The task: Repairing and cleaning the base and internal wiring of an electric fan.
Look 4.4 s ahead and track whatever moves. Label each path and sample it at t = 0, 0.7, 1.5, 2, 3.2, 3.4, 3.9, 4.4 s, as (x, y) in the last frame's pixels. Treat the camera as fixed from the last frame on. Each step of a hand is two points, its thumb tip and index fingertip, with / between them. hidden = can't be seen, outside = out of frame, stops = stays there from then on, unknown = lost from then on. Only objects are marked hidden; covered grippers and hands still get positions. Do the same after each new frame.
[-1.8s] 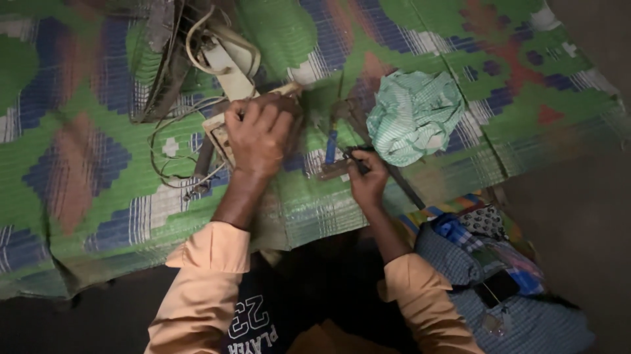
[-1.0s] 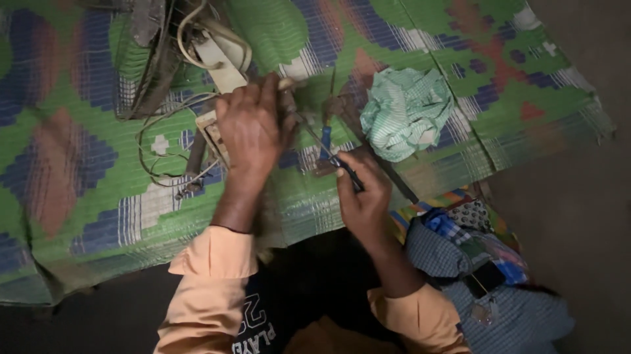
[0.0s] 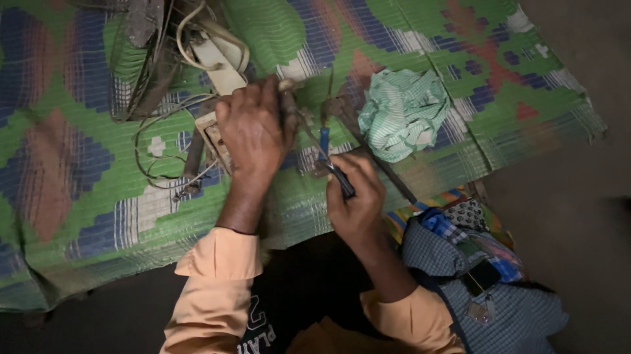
black-handled screwdriver: (331, 167) (335, 161) (334, 160) (333, 161) (321, 139) (323, 140) (319, 142) (327, 145)
small rubber foot with screw: (286, 86) (286, 86) (286, 86) (289, 85) (237, 213) (195, 204) (195, 199) hidden
left hand: (292, 116)/(272, 74) (293, 115)/(271, 75) (293, 117)/(270, 73) (292, 119)/(295, 104) (239, 216)/(233, 204) (203, 206)/(198, 197) (208, 195)/(196, 195) (238, 170)/(214, 149)
right hand: (334, 174)/(335, 155) (342, 170)/(340, 155) (344, 171)/(341, 155) (342, 172)/(339, 151) (330, 149)/(327, 143) (330, 155)/(327, 146) (328, 157)/(324, 149) (331, 158)/(329, 141)

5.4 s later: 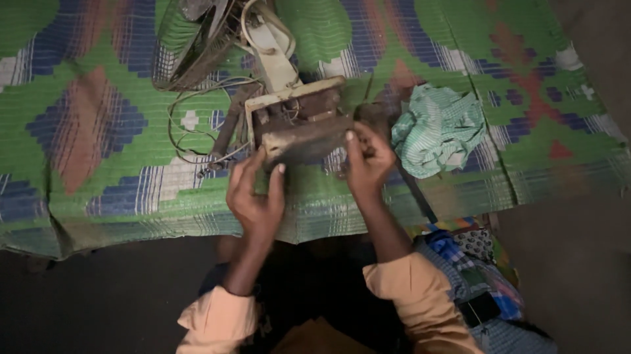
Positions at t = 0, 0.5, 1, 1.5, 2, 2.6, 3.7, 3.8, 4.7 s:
cream electric table fan: (256, 54) (256, 54) (256, 54) (256, 54) (251, 56) (263, 47) (297, 52) (297, 49) (292, 54)
dark metal base cover plate: (308, 144) (304, 144) (293, 151) (298, 149) (295, 151) (293, 134) stops
left hand: (278, 167)/(262, 149) (279, 169)/(252, 145) (282, 170)/(243, 142) (293, 176)/(240, 143) (277, 168)/(232, 136) (272, 52)/(268, 42) (296, 62)/(298, 65) (274, 55)/(277, 53) (288, 169)/(254, 136)
right hand: (351, 135)/(354, 124) (340, 147)/(356, 121) (333, 160)/(344, 137) (354, 138)/(359, 118) (339, 116)/(329, 78) (335, 82)/(326, 83) (334, 104)/(323, 104) (336, 102)/(325, 100) (340, 167)/(336, 141)

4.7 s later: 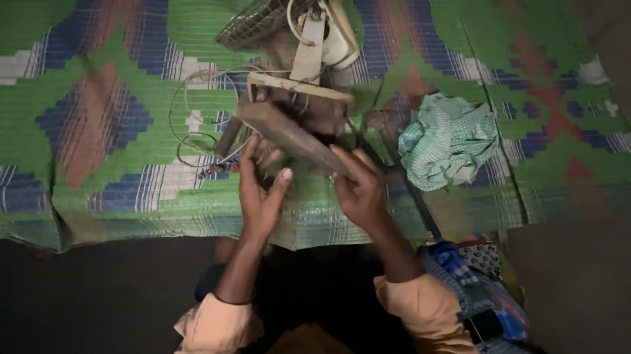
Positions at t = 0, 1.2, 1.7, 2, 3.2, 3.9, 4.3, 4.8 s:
dark metal base cover plate: (293, 141) (285, 168) (285, 169) (277, 175) (254, 175) (266, 178) stops
left hand: (289, 171)/(257, 137) (301, 182)/(245, 148) (294, 173)/(227, 142) (293, 182)/(242, 146) (243, 243)/(246, 232) (254, 236)/(255, 237) (234, 245)/(237, 241) (211, 177)/(212, 176)
right hand: (342, 171)/(340, 145) (315, 215)/(316, 196) (317, 216)/(323, 204) (307, 227)/(306, 212) (229, 253)/(211, 234) (345, 176)/(345, 171) (346, 178)/(348, 171) (349, 176)/(351, 171)

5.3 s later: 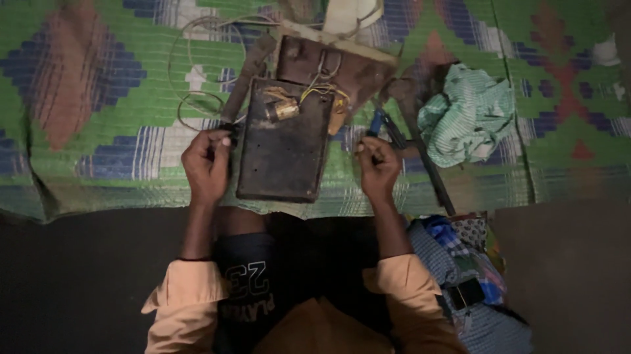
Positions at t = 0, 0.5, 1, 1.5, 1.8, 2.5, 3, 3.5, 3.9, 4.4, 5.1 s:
black-handled screwdriver: (390, 127) (387, 130) (412, 152) (377, 170) (338, 134) (338, 162) (338, 207) (344, 161) (304, 126) (328, 138) (347, 157)
scrap of brown tape: (277, 94) (277, 94) (277, 94) (277, 94) (277, 94) (277, 94) (277, 94) (277, 94) (277, 94) (277, 94) (262, 96)
left hand: (224, 139)/(224, 135) (239, 145)/(236, 142) (239, 146)/(236, 144) (248, 157)/(239, 151) (243, 165)/(244, 149) (247, 159)/(246, 148) (247, 158)/(246, 148) (244, 158)/(244, 146) (245, 162)/(244, 148) (252, 165)/(249, 149) (258, 100)/(264, 88)
right hand: (362, 147)/(363, 141) (386, 140)/(395, 122) (416, 157)/(419, 151) (384, 182)/(403, 168) (350, 155)/(348, 146) (339, 178)/(337, 159) (328, 208)/(325, 193) (337, 165)/(341, 147) (297, 127)/(300, 113) (321, 134)/(322, 124) (347, 162)/(349, 152)

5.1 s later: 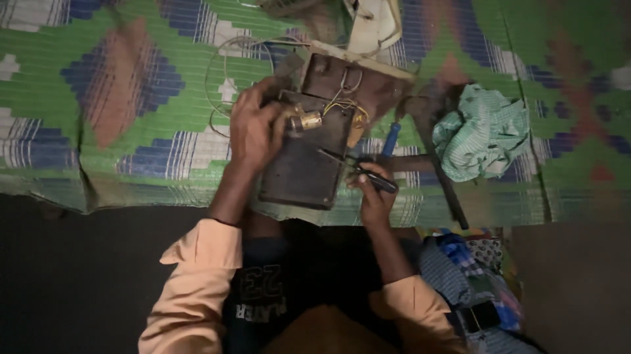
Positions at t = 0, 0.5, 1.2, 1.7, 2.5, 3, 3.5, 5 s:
black-handled screwdriver: (363, 171) (365, 170) (367, 168) (365, 170) (362, 168) (315, 141) (310, 152) (370, 160)
dark metal base cover plate: (306, 154) (303, 154) (303, 154) (303, 154) (297, 155) (293, 160) (295, 164) (303, 154)
scrap of brown tape: (287, 111) (263, 115) (166, 163) (175, 171) stops
left hand: (283, 115)/(289, 104) (260, 122)/(267, 122) (154, 169)/(150, 170) (180, 187)/(178, 169) (263, 144)/(269, 134) stops
right hand: (363, 176)/(365, 167) (368, 173)/(365, 164) (370, 171)/(367, 162) (368, 172)/(363, 164) (359, 170)/(361, 153) (305, 138)/(304, 123) (303, 151)/(294, 134) (362, 155)/(365, 144)

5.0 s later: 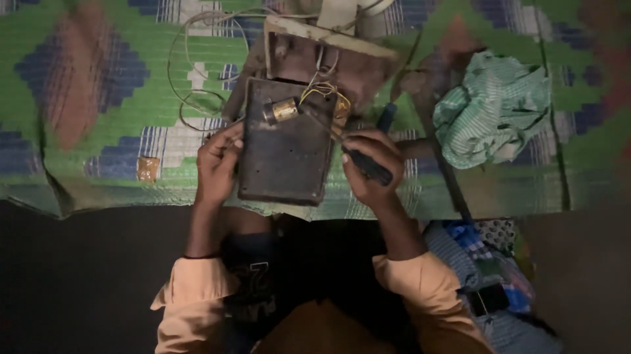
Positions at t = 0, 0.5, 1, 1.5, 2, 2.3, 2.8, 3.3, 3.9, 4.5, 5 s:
black-handled screwdriver: (355, 155) (371, 148) (355, 130) (361, 136) (357, 133) (358, 141) (351, 138) (358, 133) (359, 138) (358, 141) (368, 139)
dark metal base cover plate: (286, 145) (281, 148) (280, 135) (283, 148) (282, 149) (282, 148) (282, 148) (286, 130) (270, 128) stops
left hand: (240, 141)/(245, 124) (234, 145)/(237, 129) (255, 135)/(224, 111) (284, 139)/(271, 117) (280, 138)/(269, 116) (281, 140)/(269, 116) (280, 142)/(269, 117) (291, 136)/(269, 105) (274, 176)/(248, 153) (233, 206)/(214, 194) (223, 210)/(205, 201)
right hand: (345, 150)/(349, 137) (362, 146)/(360, 138) (339, 138)/(345, 121) (346, 141)/(360, 124) (336, 142)/(354, 121) (336, 147)/(356, 127) (334, 150)/(354, 125) (340, 138)/(357, 120) (339, 139)/(354, 128) (337, 141)/(355, 126) (346, 142)/(360, 127)

